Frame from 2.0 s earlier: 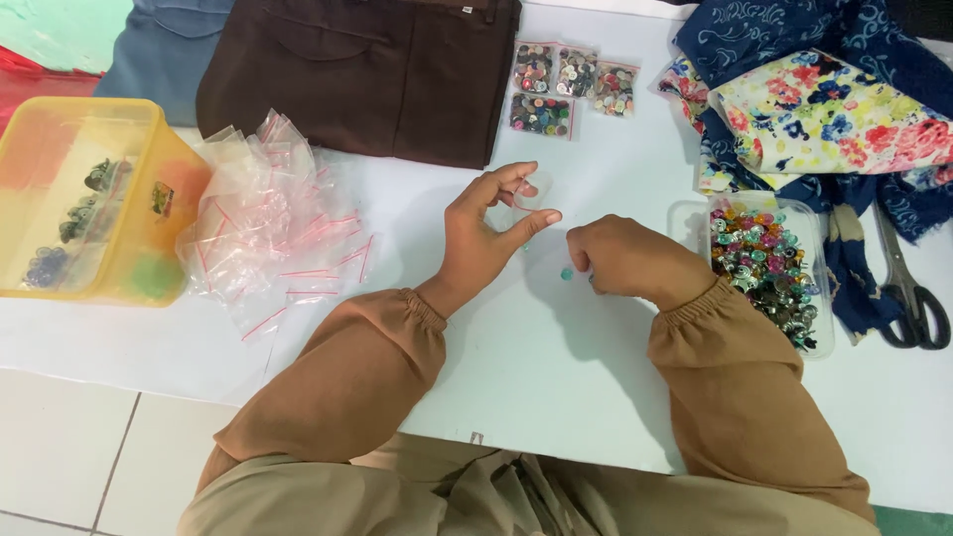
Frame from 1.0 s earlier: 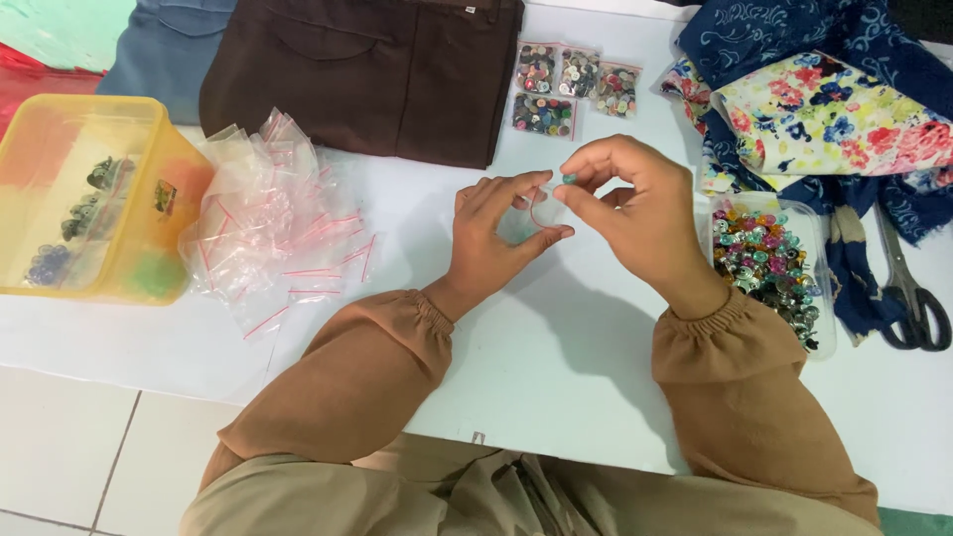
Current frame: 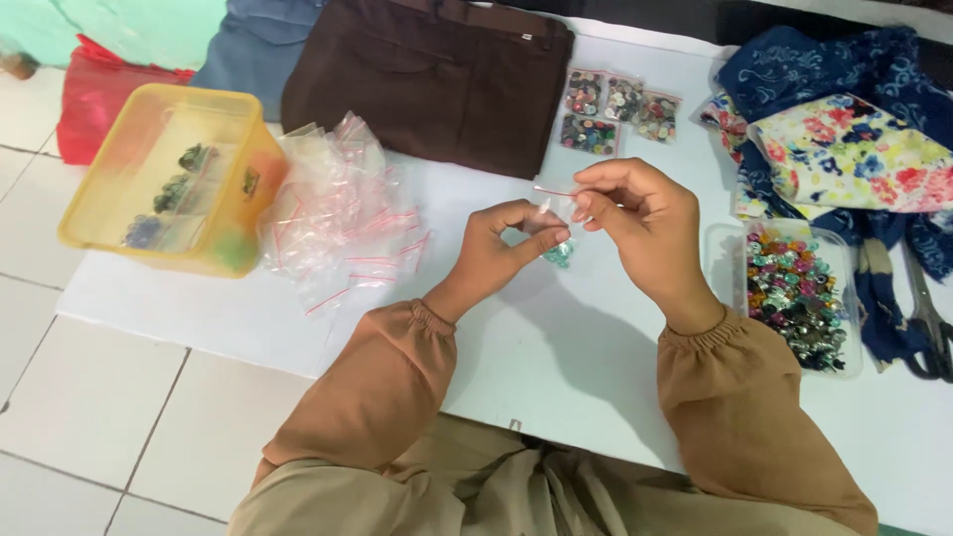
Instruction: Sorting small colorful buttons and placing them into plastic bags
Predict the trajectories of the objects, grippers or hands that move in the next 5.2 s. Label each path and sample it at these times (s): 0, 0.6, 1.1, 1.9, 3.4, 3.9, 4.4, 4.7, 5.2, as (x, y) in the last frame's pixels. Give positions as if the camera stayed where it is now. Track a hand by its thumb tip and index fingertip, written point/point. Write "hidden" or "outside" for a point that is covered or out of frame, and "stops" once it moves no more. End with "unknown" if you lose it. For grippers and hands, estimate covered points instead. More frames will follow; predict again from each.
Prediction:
small clear zip bag of teal buttons: (555, 226) (202, 199) (181, 229) (207, 236) hidden hidden hidden hidden hidden
left hand: (568, 237)/(562, 224) (186, 200)/(147, 182) (131, 246)/(126, 228) (185, 218)/(174, 197) (739, 297)/(743, 292) (747, 289)/(741, 286) (753, 290)/(745, 289) (758, 287)/(748, 284) (762, 287)/(758, 287)
right hand: (583, 194)/(580, 177) (244, 233)/(231, 166) (206, 240)/(204, 236) (227, 218)/(226, 216) (765, 321)/(766, 295) (760, 316)/(758, 291) (756, 319)/(761, 295) (776, 305)/(784, 295) (775, 312)/(778, 295)

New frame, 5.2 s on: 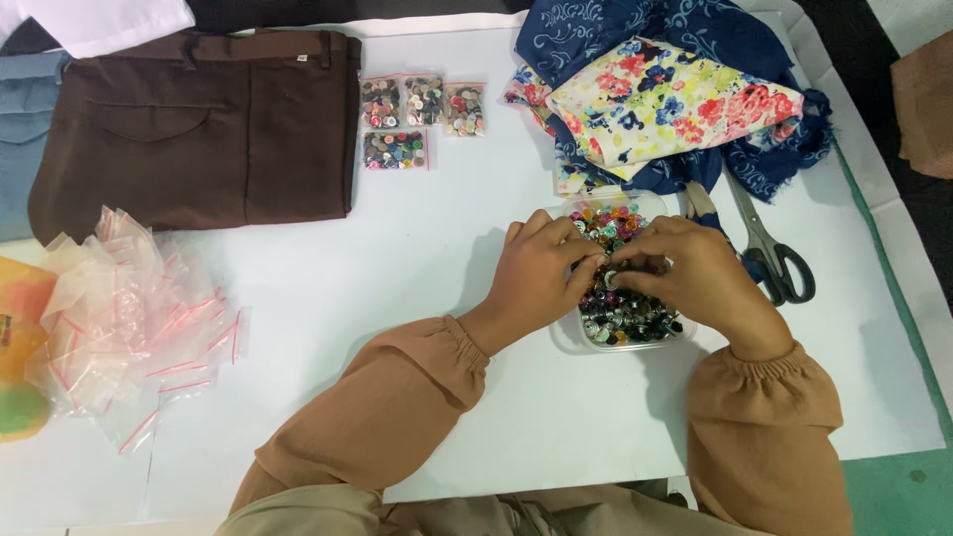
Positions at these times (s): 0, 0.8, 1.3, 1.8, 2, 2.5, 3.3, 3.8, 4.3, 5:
dark metallic button: hidden (484, 264) (453, 262) stops
left hand: (596, 258)/(596, 258) (456, 251)/(458, 253) (436, 260)/(440, 250) (553, 289)/(564, 278) (572, 269)/(582, 263) (585, 266)/(592, 259) (589, 275)/(595, 260) (610, 248)/(616, 232) (609, 259)/(606, 246) (592, 267)/(605, 256)
right hand: (619, 277)/(617, 259) (492, 262)/(491, 262) (472, 256)/(465, 255) (647, 268)/(635, 261) (625, 270)/(617, 253) (633, 262)/(627, 241) (630, 259)/(630, 242) (612, 255)/(619, 241) (633, 260)/(633, 249) (627, 274)/(627, 265)

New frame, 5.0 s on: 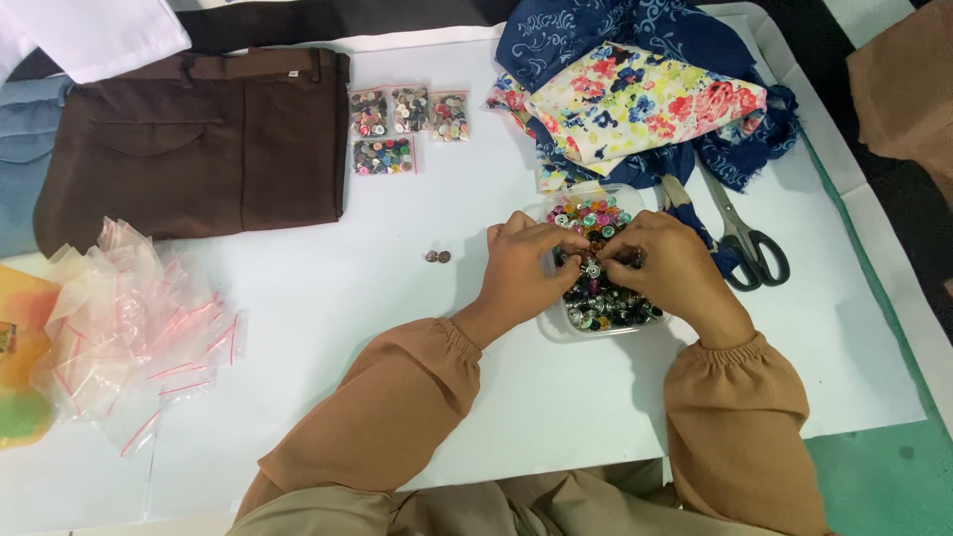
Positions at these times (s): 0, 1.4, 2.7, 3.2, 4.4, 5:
left hand: (573, 259)/(584, 247) (567, 266)/(577, 254) (590, 274)/(598, 271) (472, 253)/(473, 250) (576, 282)/(585, 258) (584, 255)/(595, 246)
right hand: (608, 265)/(608, 256) (619, 283)/(615, 271) (625, 244)/(627, 235) (571, 236)/(569, 230) (636, 270)/(629, 264) (613, 244)/(612, 237)

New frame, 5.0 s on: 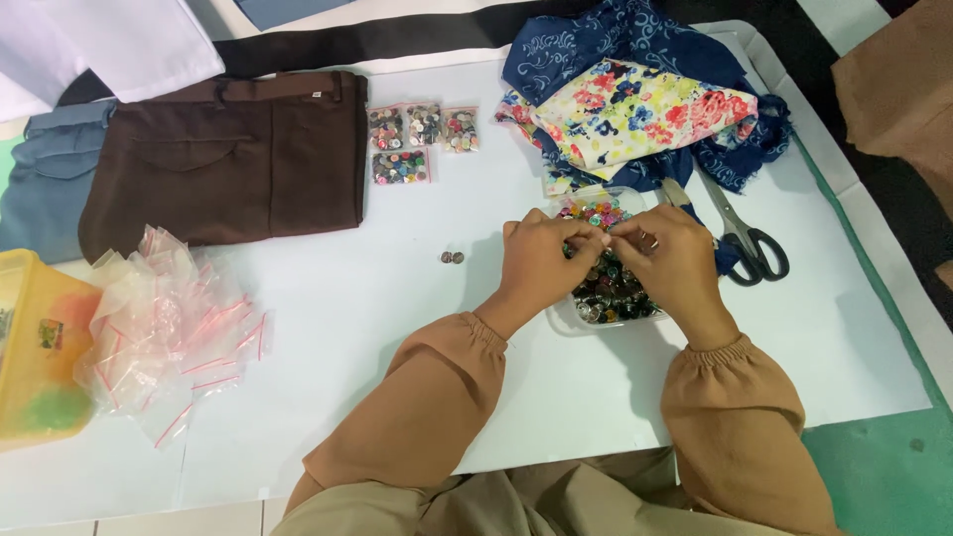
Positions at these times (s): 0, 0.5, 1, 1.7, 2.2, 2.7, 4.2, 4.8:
dark metallic button: hidden hidden hidden (514, 246) (460, 259) hidden (460, 266) (460, 266)
dark metallic button: hidden hidden hidden (488, 248) (445, 260) hidden (438, 273) (438, 273)
left hand: (588, 247)/(599, 239) (587, 232)/(588, 217) (577, 236)/(584, 224) (487, 249)/(493, 244) (441, 269)/(446, 261) (501, 268)/(510, 253) (563, 242)/(574, 231) (563, 228)/(575, 219)
right hand: (616, 238)/(615, 230) (616, 241)/(603, 237) (599, 248)/(599, 243) (519, 243)/(517, 237) (472, 259)/(469, 261) (613, 224)/(607, 212) (608, 228)/(598, 212) (601, 229)/(592, 211)

